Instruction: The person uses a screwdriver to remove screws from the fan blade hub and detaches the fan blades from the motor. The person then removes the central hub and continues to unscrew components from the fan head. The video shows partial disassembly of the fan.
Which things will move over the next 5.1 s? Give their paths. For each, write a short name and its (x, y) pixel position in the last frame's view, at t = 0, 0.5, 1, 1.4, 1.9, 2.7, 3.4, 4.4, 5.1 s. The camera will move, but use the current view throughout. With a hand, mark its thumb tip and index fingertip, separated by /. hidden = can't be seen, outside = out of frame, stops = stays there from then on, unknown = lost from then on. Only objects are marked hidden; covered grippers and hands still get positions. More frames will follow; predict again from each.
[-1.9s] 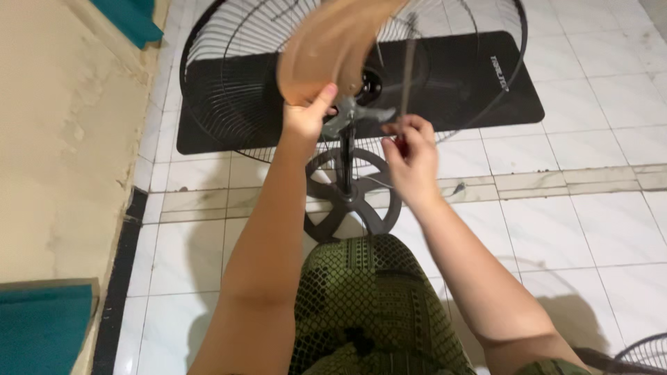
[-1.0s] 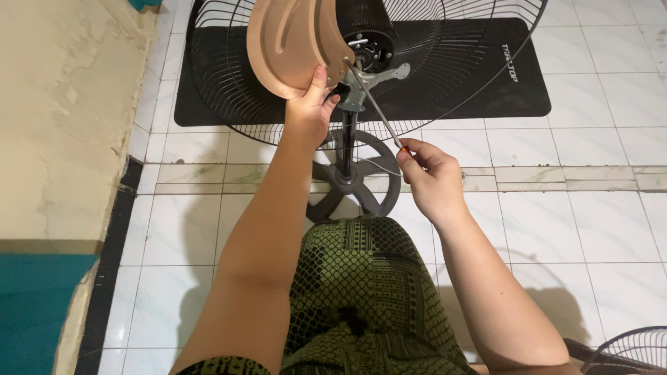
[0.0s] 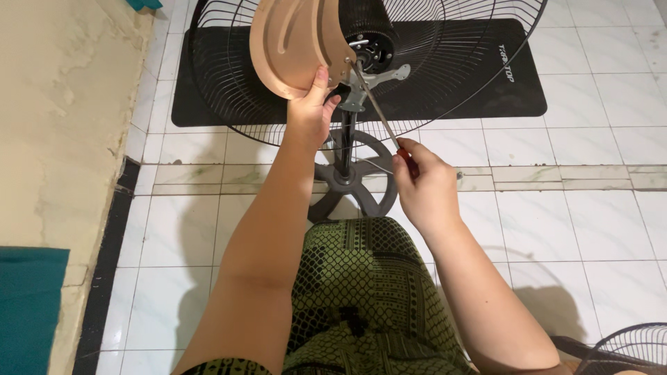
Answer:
red-handled screwdriver: (386, 124) (385, 128) (383, 126) (375, 131) (377, 123) (372, 130) (371, 136) (366, 138) (362, 139)
left hand: (321, 70)/(324, 64) (319, 71)/(322, 64) (320, 71)/(324, 66) (323, 74)/(325, 67) (317, 73)/(321, 69) (334, 67)/(330, 58) stops
right hand: (396, 157)/(400, 141) (393, 160)/(397, 142) (392, 156)/(396, 141) (394, 157)/(370, 152) (395, 137)/(380, 147) (390, 145)/(366, 143) (387, 159)/(384, 143) (376, 142)/(370, 140) (378, 161)/(364, 141)

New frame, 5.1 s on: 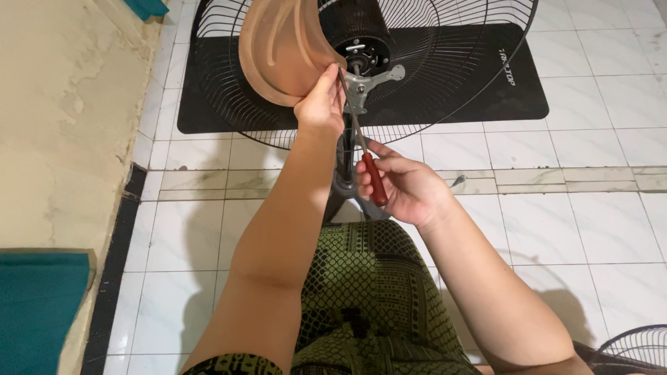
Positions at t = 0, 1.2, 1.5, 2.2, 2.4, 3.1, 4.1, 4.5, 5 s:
red-handled screwdriver: (362, 140) (364, 142) (364, 142) (375, 52) (315, 38) (460, 133) (536, 338) (557, 347) (411, 190)
copper-colored fan blade: (285, 48) (283, 51) (282, 51) (283, 39) (281, 36) (294, 71) (328, 130) (355, 178) (355, 178)
gray three-armed metal hub: (361, 89) (359, 91) (359, 91) (357, 83) (384, 78) (368, 58) hidden hidden (351, 92)
left hand: (332, 70)/(330, 66) (331, 70)/(328, 67) (330, 71)/(328, 68) (323, 74)/(325, 70) (325, 75)/(327, 66) (354, 78)/(346, 83) (518, 322)/(521, 308) (516, 282)/(518, 266) (319, 107)/(300, 80)
right hand: (379, 160)/(364, 142) (375, 158)/(372, 138) (381, 162)/(379, 140) (359, 97)/(361, 82) (333, 83)/(331, 63) (450, 176)/(455, 168) (527, 364)/(534, 362) (542, 360)/(554, 360) (417, 233)/(416, 220)

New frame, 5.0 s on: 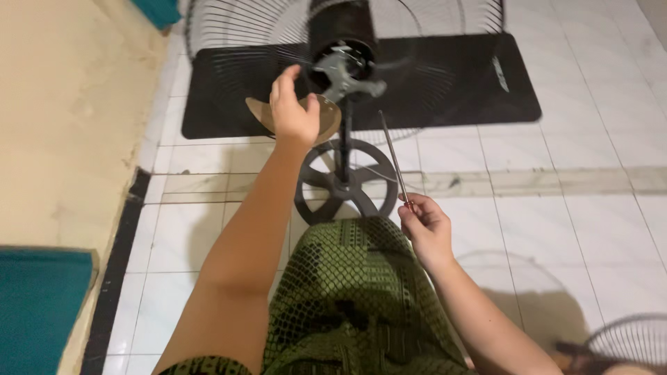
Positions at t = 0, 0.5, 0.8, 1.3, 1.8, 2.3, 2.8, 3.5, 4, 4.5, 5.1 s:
red-handled screwdriver: (397, 170) (384, 142) (389, 130) (365, 130) (357, 138) (370, 132) (371, 129) (369, 126) (369, 123) (370, 119) (360, 121)
copper-colored fan blade: (318, 118) (318, 118) (287, 91) (259, 108) (109, 25) outside (288, 0) (281, 2) outside outside outside
gray three-armed metal hub: (344, 81) (344, 81) (330, 90) (332, 91) (331, 92) (337, 91) (342, 90) (345, 88) (345, 90) (339, 88) (336, 85)
small blade screw: hidden hidden hidden hidden hidden hidden (341, 68) (341, 67) (338, 68) (331, 71) (322, 70)
left hand: (311, 93)/(294, 67) (324, 140)/(332, 143) (307, 124)/(334, 133) (294, 142)/(314, 135) (271, 70)/(248, 56) (329, 65)/(333, 66) (327, 64)/(332, 68) (331, 64)/(336, 67) (330, 68)/(336, 67) (327, 73)/(327, 74) (312, 69)/(318, 63)
right hand: (402, 210)/(402, 198) (390, 184)/(389, 171) (394, 172)/(393, 158) (376, 171)/(375, 157) (375, 165)/(368, 159) (390, 161)/(377, 155) (387, 156)/(376, 149) (387, 154)/(374, 148) (384, 133)/(364, 131) (390, 143)/(391, 108) (374, 140)/(390, 80)

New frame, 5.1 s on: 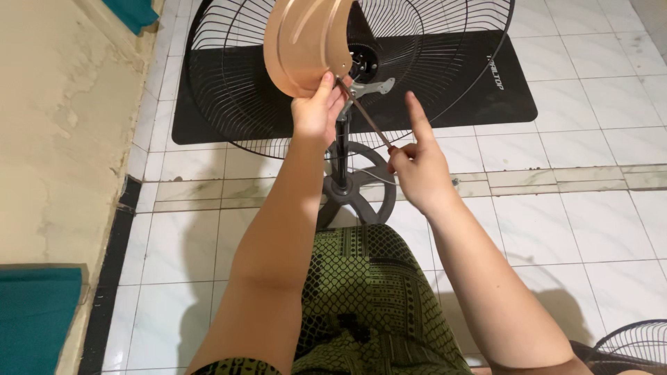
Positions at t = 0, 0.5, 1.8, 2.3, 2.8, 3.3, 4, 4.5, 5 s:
red-handled screwdriver: (379, 133) (377, 139) (369, 146) (365, 149) (364, 152) (362, 150) (367, 147) (367, 148) (362, 151)
copper-colored fan blade: (306, 44) (306, 44) (300, 47) (297, 48) (294, 51) (299, 51) (286, 52) stops
right hand: (394, 153)/(412, 91) (405, 156)/(380, 153) (386, 159)/(381, 165) (385, 159)/(366, 149) (372, 168)/(384, 148) (381, 167)/(356, 175) (396, 164)/(384, 168) (386, 160)/(372, 172) (381, 173)/(384, 160)

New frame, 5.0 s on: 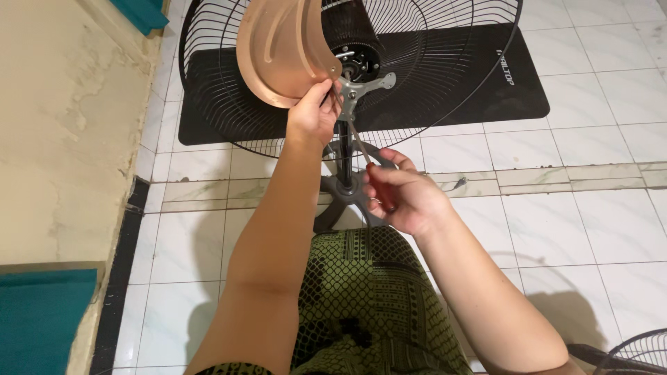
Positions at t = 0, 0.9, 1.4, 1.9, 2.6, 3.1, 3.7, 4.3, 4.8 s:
red-handled screwdriver: (363, 150) (360, 152) (366, 151) (361, 156) (400, 102) (338, 51) (306, 71) (495, 238) (508, 343)
copper-colored fan blade: (281, 50) (278, 52) (282, 52) (282, 54) (279, 53) (278, 54) (290, 53) (401, 144) (401, 144)
left hand: (326, 83)/(322, 74) (322, 85)/(324, 79) (324, 85)/(323, 76) (325, 87)/(325, 79) (325, 87)/(325, 81) (325, 93)/(327, 84) (323, 90)/(336, 85) (347, 145)/(352, 143) (484, 344)/(492, 334)
right hand: (382, 172)/(385, 158) (380, 165)/(379, 145) (369, 180)/(377, 154) (371, 178)/(368, 165) (366, 146)/(369, 141) (334, 102)/(338, 87) (339, 94)/(342, 87) (476, 262)/(480, 261) (496, 365)/(501, 367)

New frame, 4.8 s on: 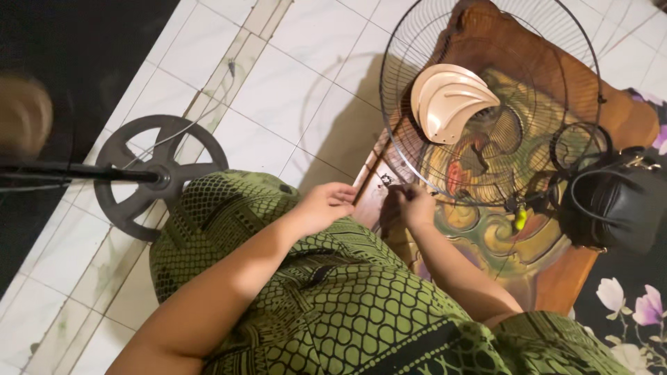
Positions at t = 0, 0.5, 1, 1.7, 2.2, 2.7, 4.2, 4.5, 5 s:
red-handled screwdriver: (391, 170) (397, 162) (218, 156) (14, 174) (43, 203) (40, 206) outside outside outside
copper-colored fan blade: (21, 115) (21, 115) (21, 115) outside outside outside outside outside outside
left hand: (355, 208)/(357, 191) (330, 182)/(329, 164) (88, 223)/(96, 214) outside outside outside outside outside outside
right hand: (398, 193)/(403, 190) (402, 191)/(412, 184) (259, 183)/(249, 168) (95, 202)/(71, 186) (103, 217)/(90, 207) (95, 215)/(84, 206) (34, 196)/(19, 222) (38, 215)/(13, 248) (34, 222)/(15, 208)

